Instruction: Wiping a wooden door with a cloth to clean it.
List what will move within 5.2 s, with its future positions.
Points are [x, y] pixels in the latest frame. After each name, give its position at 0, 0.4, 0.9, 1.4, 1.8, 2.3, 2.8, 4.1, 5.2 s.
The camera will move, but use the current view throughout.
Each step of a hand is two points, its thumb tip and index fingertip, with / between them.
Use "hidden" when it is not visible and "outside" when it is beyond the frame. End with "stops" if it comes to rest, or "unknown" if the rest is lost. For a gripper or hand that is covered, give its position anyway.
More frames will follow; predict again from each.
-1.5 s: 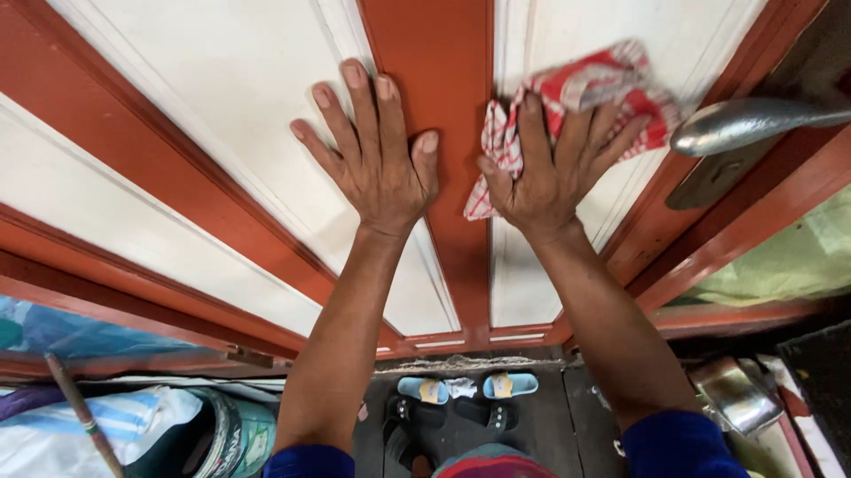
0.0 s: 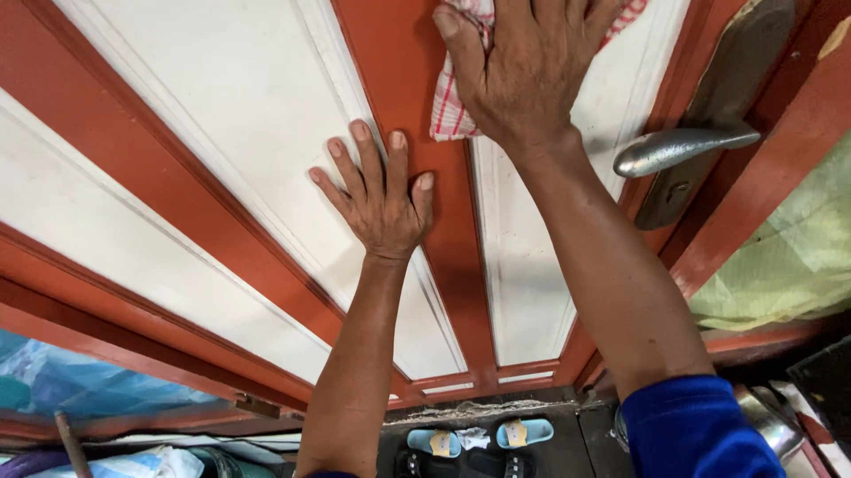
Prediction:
red and white checkered cloth: hidden [547, 135] [546, 236] [545, 182] [559, 19] [555, 75] [555, 201] [544, 6] [561, 230]

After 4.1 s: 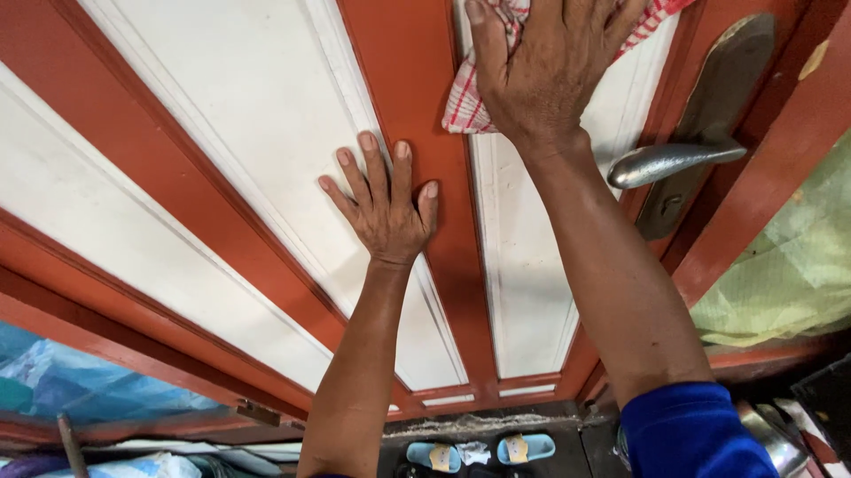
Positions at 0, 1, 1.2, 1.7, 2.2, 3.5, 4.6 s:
red and white checkered cloth: [539, 33] [560, 244] [558, 247] [580, 109] hidden [563, 237] hidden
right hand: [486, 13]/outside [506, 259]/[546, 229] [507, 260]/[545, 231] [510, 122]/[576, 68] unknown

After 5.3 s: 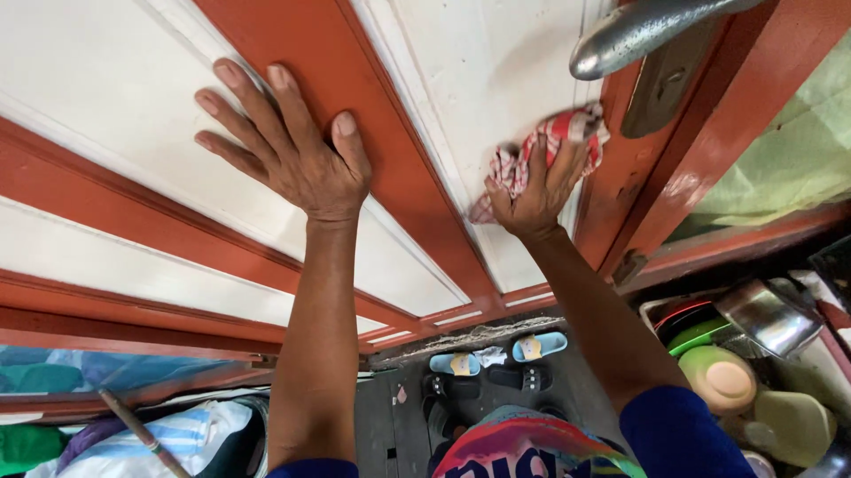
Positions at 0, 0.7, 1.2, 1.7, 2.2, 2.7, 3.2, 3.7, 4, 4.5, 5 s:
red and white checkered cloth: [545, 157] [535, 129] outside outside [533, 113] [538, 174] [522, 13] outside outside [533, 179] [543, 211]
left hand: [341, 113]/[276, 71] [337, 106]/[273, 62] [335, 100]/[278, 49] [334, 104]/[280, 55] [339, 110]/[279, 63] [340, 102]/[279, 56] [343, 94]/[285, 49] [377, 129]/[327, 95] [382, 145]/[335, 107] [380, 147]/[331, 112] [384, 151]/[329, 117]
right hand: [491, 179]/[542, 136] [481, 151]/[540, 102] outside outside [477, 140]/[534, 78] [492, 198]/[535, 159] [450, 45]/outside outside [435, 8]/outside [485, 198]/[527, 161] [498, 230]/[529, 211]

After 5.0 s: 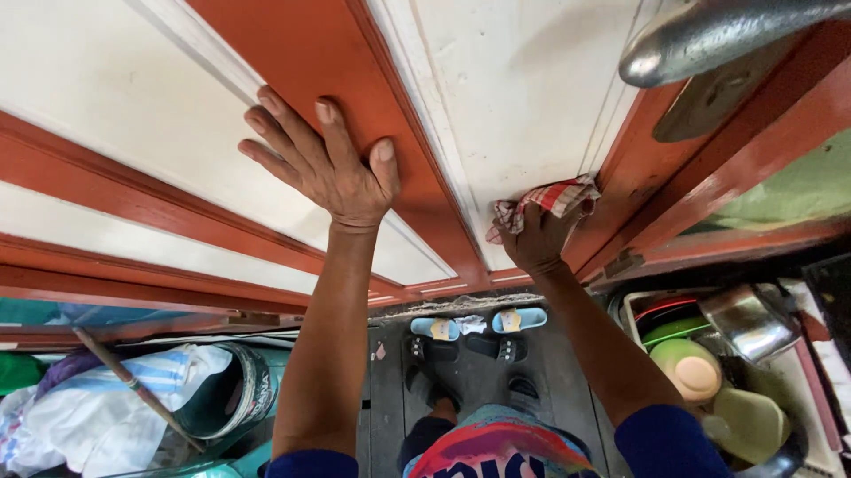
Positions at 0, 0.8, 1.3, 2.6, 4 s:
red and white checkered cloth: [545, 204] outside [585, 56] outside [561, 143]
left hand: [384, 143]/[322, 103] [420, 137]/[382, 93] [422, 152]/[380, 113] [436, 126]/[398, 80] [438, 131]/[401, 86]
right hand: [497, 219]/[531, 202] outside [514, 87]/[605, 10] [433, 60]/outside [497, 175]/[537, 126]

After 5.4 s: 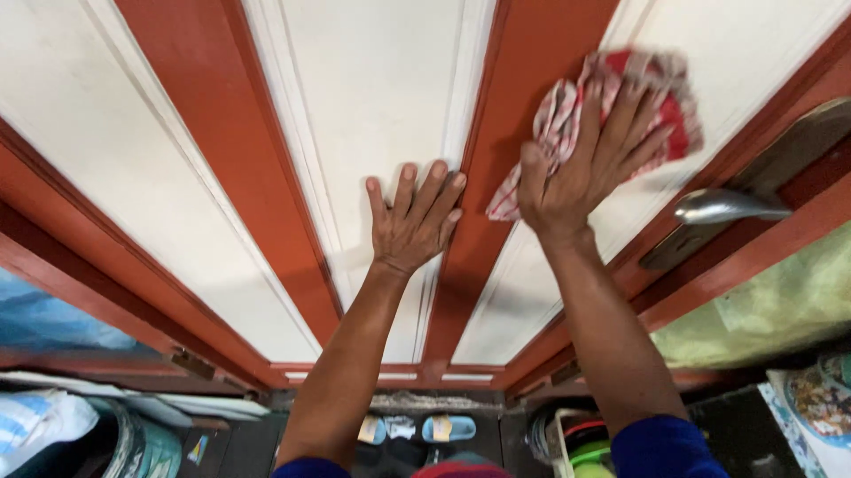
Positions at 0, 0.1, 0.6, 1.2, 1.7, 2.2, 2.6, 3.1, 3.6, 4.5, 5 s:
red and white checkered cloth: [605, 122] [580, 164] [520, 270] [550, 168] [625, 18] [553, 168] [513, 259] [524, 237] [624, 23] [541, 208] [513, 271]
right hand: [536, 146]/[596, 86] [518, 187]/[576, 136] [475, 282]/[507, 257] [494, 189]/[538, 143] [564, 5]/outside [502, 184]/[547, 144] [465, 270]/[499, 249] [473, 249]/[507, 223] [548, 31]/outside [498, 216]/[540, 186] [467, 282]/[504, 261]

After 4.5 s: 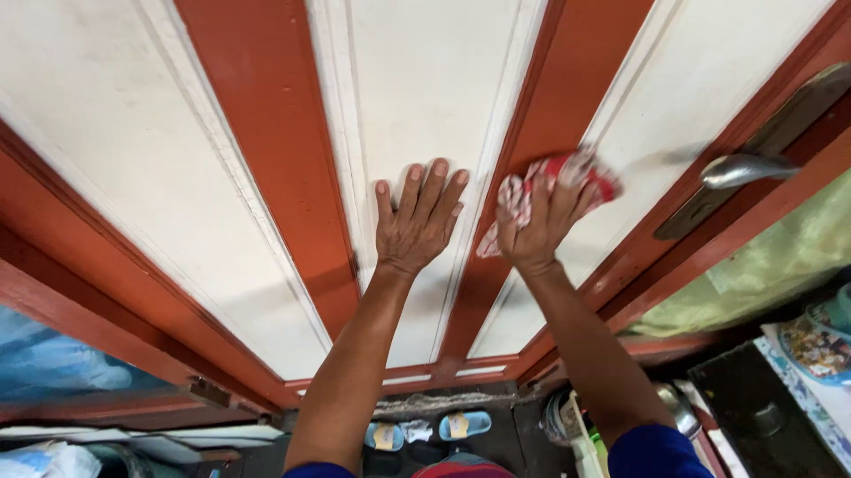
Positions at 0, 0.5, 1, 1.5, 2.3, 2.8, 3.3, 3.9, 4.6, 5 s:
red and white checkered cloth: [549, 193] [520, 258] [552, 179] outside [542, 183] [514, 236] [567, 92] [595, 14] [510, 230] [521, 190]
left hand: [458, 200]/[462, 172] [457, 200]/[459, 172] [459, 197]/[463, 168] [462, 192]/[468, 167] [463, 194]/[466, 165] [461, 192]/[464, 162] [459, 190]/[459, 164] [456, 187]/[454, 156] [436, 204]/[435, 176] [438, 201]/[437, 173]
right hand: [506, 205]/[547, 171] [476, 274]/[510, 249] [501, 191]/[542, 155] [576, 0]/outside [492, 202]/[527, 171] [468, 253]/[495, 229] [508, 115]/[551, 64] [517, 14]/outside [460, 245]/[483, 219] [468, 207]/[495, 176]

